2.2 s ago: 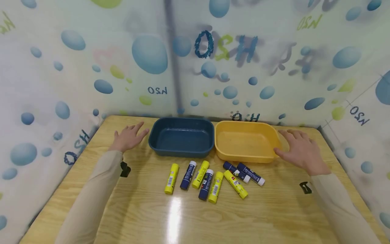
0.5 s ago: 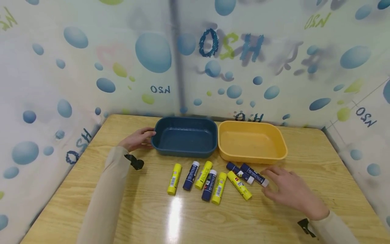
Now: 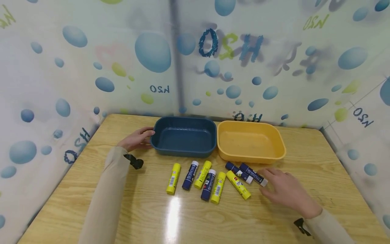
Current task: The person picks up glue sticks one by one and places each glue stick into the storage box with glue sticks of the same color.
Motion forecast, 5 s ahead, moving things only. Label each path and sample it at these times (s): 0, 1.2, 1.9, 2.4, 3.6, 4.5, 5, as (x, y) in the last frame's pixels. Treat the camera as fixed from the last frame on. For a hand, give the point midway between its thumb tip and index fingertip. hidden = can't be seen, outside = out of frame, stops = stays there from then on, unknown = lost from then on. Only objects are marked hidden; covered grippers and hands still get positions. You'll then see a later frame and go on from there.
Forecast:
navy glue stick with white base: (254, 174) (252, 173) (255, 174) (253, 167) (240, 137) (226, 139) (223, 141)
right hand: (255, 181) (251, 178) (252, 177) (250, 171) (237, 142) (223, 144) (218, 146)

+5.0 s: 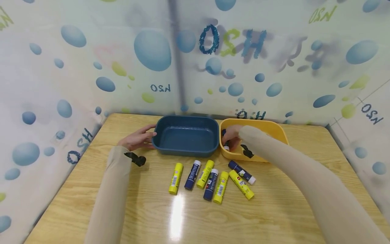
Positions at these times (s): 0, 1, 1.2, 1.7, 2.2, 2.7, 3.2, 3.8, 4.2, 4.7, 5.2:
navy glue stick with red logo: (242, 172) (242, 172) (242, 172) (242, 172) (242, 169) (242, 170) (240, 172) (241, 175) (243, 173) (246, 165) (248, 156)
right hand: (220, 145) (238, 143) (239, 155) (237, 173) (237, 174) (238, 173) (236, 174) (237, 179) (239, 176) (242, 168) (243, 158)

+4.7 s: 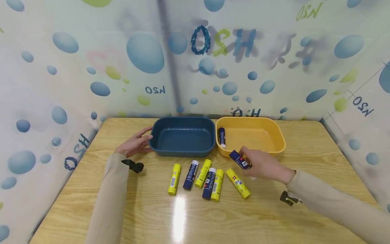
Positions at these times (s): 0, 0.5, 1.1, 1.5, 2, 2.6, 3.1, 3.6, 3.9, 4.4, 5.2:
navy glue stick with red logo: (242, 162) (243, 154) (241, 140) (241, 132) (240, 127) (238, 134) (232, 138) (227, 139) stops
right hand: (238, 165) (239, 156) (237, 142) (237, 135) (237, 131) (234, 137) (227, 140) (225, 140) (225, 140) (229, 144) (239, 156)

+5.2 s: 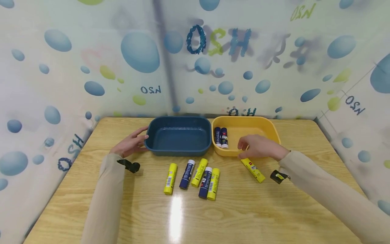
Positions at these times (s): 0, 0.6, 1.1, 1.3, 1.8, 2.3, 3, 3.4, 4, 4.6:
yellow glue stick: (253, 169) (253, 169) (253, 169) (252, 170) (250, 168) (251, 167) (249, 168) (245, 169) (234, 168) (221, 166)
right hand: (235, 155) (244, 168) (252, 173) (251, 173) (249, 171) (247, 170) (243, 171) (239, 170) (228, 170) (214, 168)

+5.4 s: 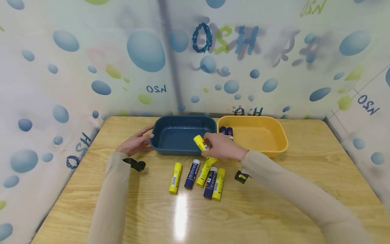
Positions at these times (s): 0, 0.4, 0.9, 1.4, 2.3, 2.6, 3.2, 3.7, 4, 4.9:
yellow glue stick: (204, 148) (200, 136) (197, 129) (197, 132) (197, 138) (199, 138) (200, 139) (204, 136) stops
right hand: (200, 150) (194, 136) (192, 131) (192, 133) (190, 134) (192, 134) (194, 135) (196, 129) (195, 129) (203, 151)

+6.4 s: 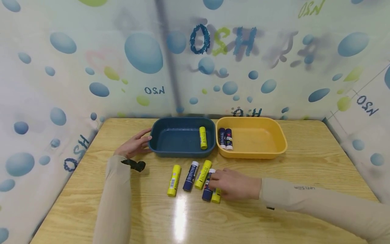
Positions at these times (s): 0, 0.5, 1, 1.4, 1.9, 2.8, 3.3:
yellow glue stick: (217, 193) (218, 187) (218, 185) (219, 181) (218, 169) (205, 138) (199, 136)
right hand: (212, 194) (211, 194) (212, 193) (214, 189) (212, 178) (202, 144) (193, 140)

